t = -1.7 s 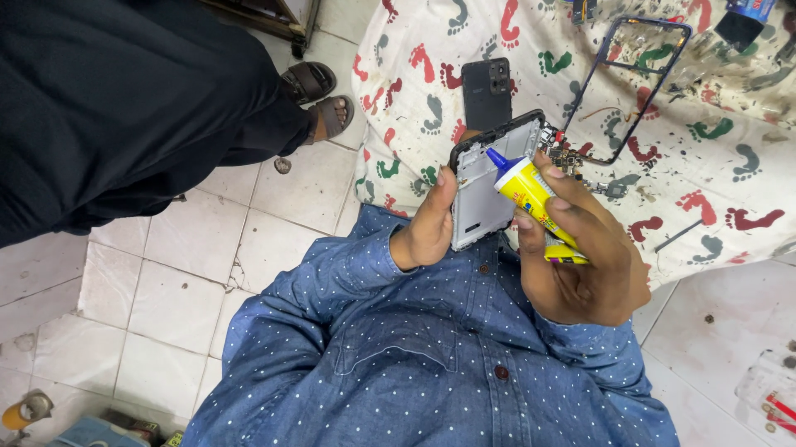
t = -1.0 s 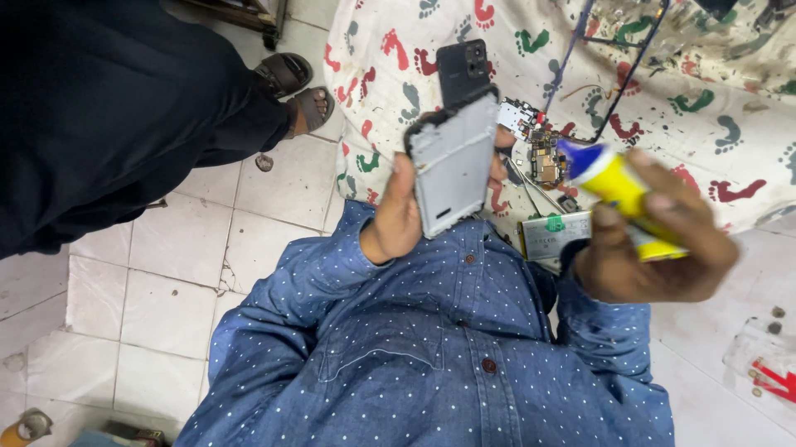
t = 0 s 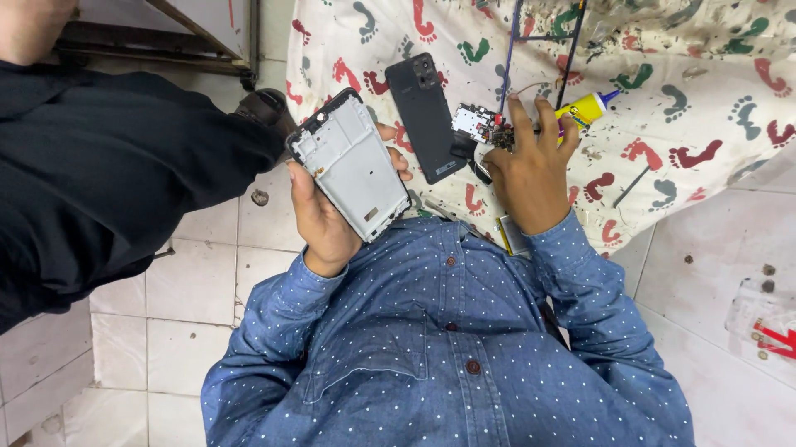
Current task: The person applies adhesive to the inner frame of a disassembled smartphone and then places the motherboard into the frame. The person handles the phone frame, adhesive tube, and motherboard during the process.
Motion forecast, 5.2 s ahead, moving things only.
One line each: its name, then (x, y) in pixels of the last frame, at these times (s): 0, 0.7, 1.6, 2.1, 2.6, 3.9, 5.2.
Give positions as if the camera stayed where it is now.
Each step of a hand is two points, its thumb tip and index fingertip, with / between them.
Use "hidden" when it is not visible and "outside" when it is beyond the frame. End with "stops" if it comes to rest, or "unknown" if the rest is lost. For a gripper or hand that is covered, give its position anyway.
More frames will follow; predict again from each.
silver phone inner frame: (351, 166) (360, 175) (359, 177) (369, 182) (369, 183) (427, 214) (419, 210)
left hand: (283, 167)/(367, 124) (301, 168)/(389, 133) (296, 173)/(386, 142) (308, 169)/(397, 147) (312, 167)/(402, 146) (387, 183)/(456, 187) (381, 172)/(460, 183)
right hand: (483, 154)/(486, 151) (478, 169)/(481, 160) (481, 166)/(489, 164) (506, 175)/(511, 170) (495, 167)/(493, 157) (425, 175)/(425, 163) (441, 156)/(425, 141)

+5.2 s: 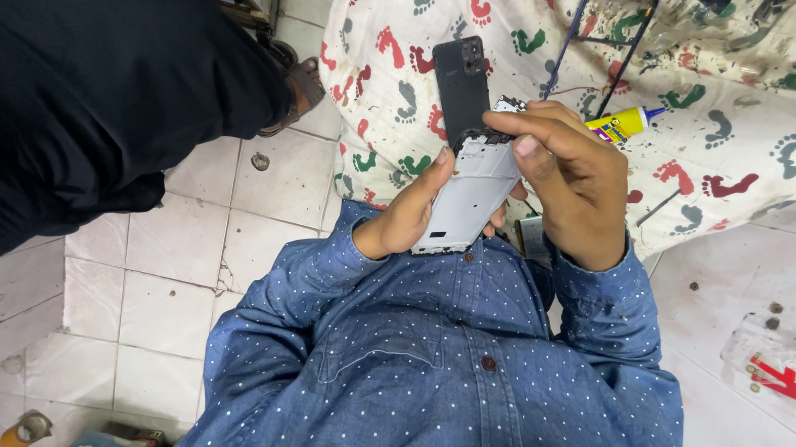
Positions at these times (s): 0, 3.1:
silver phone inner frame: (470, 194) (403, 130)
left hand: (441, 148)/(514, 172) (349, 81)/(437, 81)

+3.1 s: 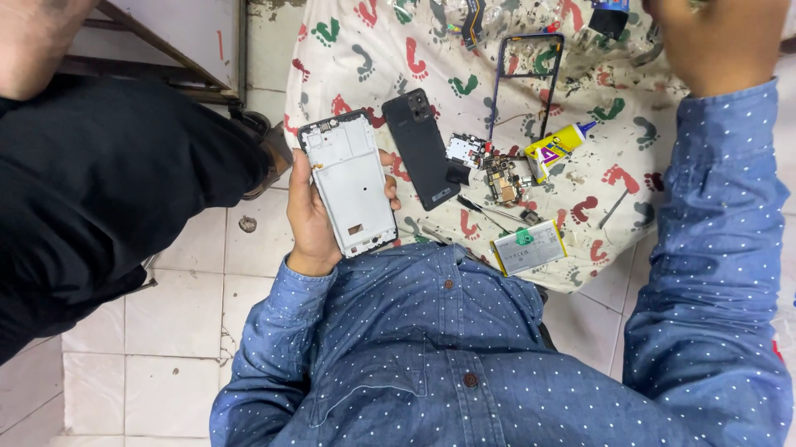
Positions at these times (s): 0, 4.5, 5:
silver phone inner frame: (350, 184) (333, 191) (362, 199)
left hand: (293, 152)/(370, 138) (277, 155)/(354, 142) (306, 164)/(355, 143)

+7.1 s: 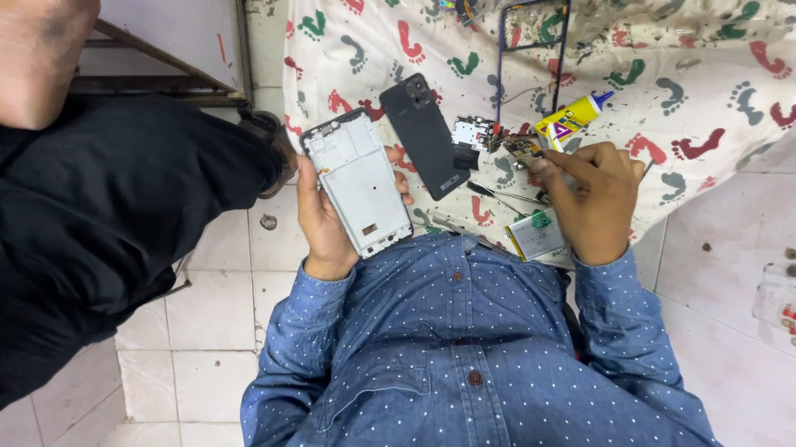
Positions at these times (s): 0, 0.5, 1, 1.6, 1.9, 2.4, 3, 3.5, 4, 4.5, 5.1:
silver phone inner frame: (357, 184) (367, 170) (392, 169) (417, 194) (418, 198) (420, 202) (427, 223) (434, 228) (427, 232) (426, 237) (428, 246)
phone motherboard: (525, 151) (526, 183) (580, 259) (411, 147) (418, 152) (417, 157) (431, 182) (448, 192) (439, 186) (433, 198) (435, 200)
small circuit board with red part: hidden (479, 251) (488, 266) hidden hidden hidden hidden hidden hidden hidden hidden
left hand: (295, 157)/(383, 138) (303, 142)/(393, 126) (334, 133)/(419, 124) (363, 145)/(448, 150) (365, 149)/(452, 167) (366, 154)/(453, 162) (401, 196)/(458, 185) (412, 204)/(450, 196) (403, 196)/(428, 213) (411, 208)/(443, 194) (413, 211)/(425, 228)
right hand: (542, 165)/(550, 153) (546, 188)/(553, 182) (595, 253)/(588, 236) (436, 156)/(427, 127) (443, 164)/(447, 136) (440, 162)/(441, 133) (452, 181)/(452, 156) (457, 195)/(457, 159) (438, 211)/(443, 175) (438, 210)/(447, 186) (436, 224)/(433, 196)

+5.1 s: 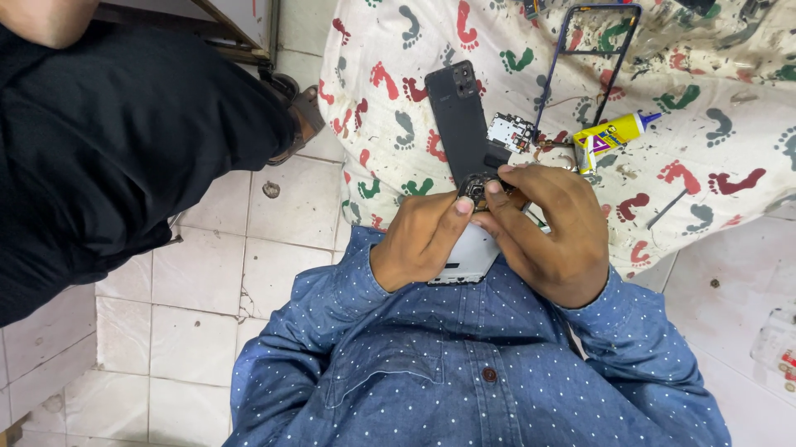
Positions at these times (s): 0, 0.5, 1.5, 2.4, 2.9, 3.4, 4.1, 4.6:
silver phone inner frame: (471, 238) (481, 237) (433, 172) (430, 127) (436, 137) (490, 170) (526, 229) (521, 228)
phone motherboard: (483, 192) (496, 202) (431, 134) (398, 88) (404, 98) (428, 157) (492, 261) (490, 263)
small circuit board with red part: hidden hidden (478, 226) (479, 196) (484, 200) (561, 180) (558, 201) (547, 199)
left hand: (462, 200)/(465, 219) (459, 208)/(456, 227) (424, 142)/(431, 141) (386, 109)/(410, 85) (395, 120)/(415, 97) (431, 162)/(427, 131) (532, 190)/(545, 174) (525, 190)/(534, 175)
right hand: (481, 217)/(491, 188) (519, 204)/(518, 181) (499, 220)/(491, 213) (491, 201)/(518, 172) (497, 200)/(516, 167) (567, 176)/(590, 148) (555, 219)/(582, 196) (549, 209)/(564, 199)

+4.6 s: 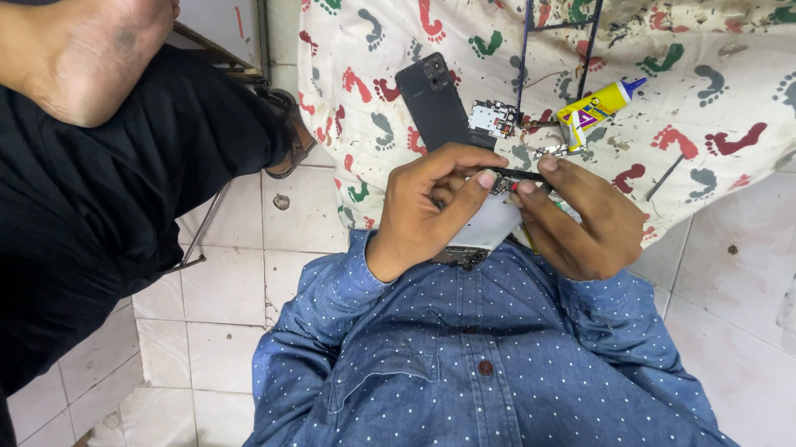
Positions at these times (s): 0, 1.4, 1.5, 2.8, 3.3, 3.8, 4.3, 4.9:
silver phone inner frame: (490, 217) (502, 223) (503, 224) (478, 283) (474, 269) (491, 237) (498, 222) (503, 226)
phone motherboard: (463, 256) hidden hidden hidden hidden (470, 267) stops
small circuit board with red part: (512, 185) (514, 203) (514, 205) (479, 304) (478, 266) (498, 211) (514, 191) (510, 185)
left hand: (488, 179)/(497, 163) (495, 217)/(486, 198) (496, 219)/(486, 202) (476, 303)/(463, 290) (469, 271)/(460, 256) (476, 221)/(486, 194) (483, 217)/(469, 183) (483, 191)/(477, 185)
right hand: (520, 195)/(528, 184) (518, 207)/(517, 188) (515, 210)/(517, 192) (488, 300)/(498, 284) (493, 271)/(504, 247) (513, 218)/(518, 198) (520, 200)/(525, 175) (516, 198)/(528, 176)

